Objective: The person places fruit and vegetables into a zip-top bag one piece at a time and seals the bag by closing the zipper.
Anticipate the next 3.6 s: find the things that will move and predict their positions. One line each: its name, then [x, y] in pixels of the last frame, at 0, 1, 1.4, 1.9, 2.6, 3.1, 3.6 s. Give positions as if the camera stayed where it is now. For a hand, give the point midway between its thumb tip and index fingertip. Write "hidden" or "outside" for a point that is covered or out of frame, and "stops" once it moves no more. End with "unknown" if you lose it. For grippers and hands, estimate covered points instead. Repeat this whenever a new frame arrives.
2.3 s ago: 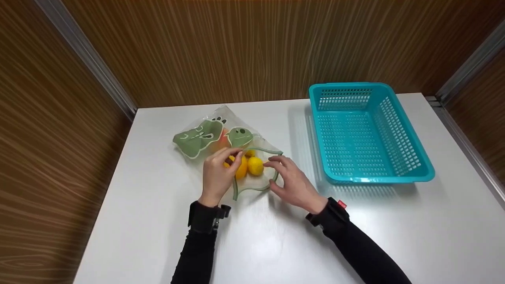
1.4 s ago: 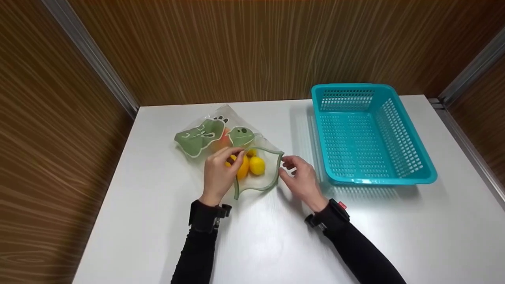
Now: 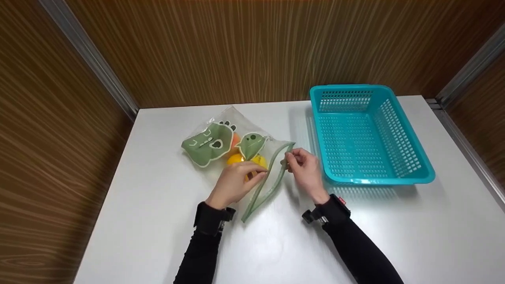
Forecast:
clear zip-top bag with green dinosaur print: [235, 155] [239, 159] [249, 163] [257, 166] [259, 169] [254, 169] hidden
yellow pear: [259, 164] [262, 168] [265, 172] [260, 200] [262, 203] [256, 197] hidden
orange fruit: [238, 163] [243, 173] [245, 178] [252, 179] [254, 183] [248, 178] hidden
left hand: [271, 171] [255, 158] [259, 148] [270, 143] [282, 150] [267, 136] unknown
right hand: [291, 154] [289, 158] [293, 150] [294, 150] [295, 156] [284, 187] unknown

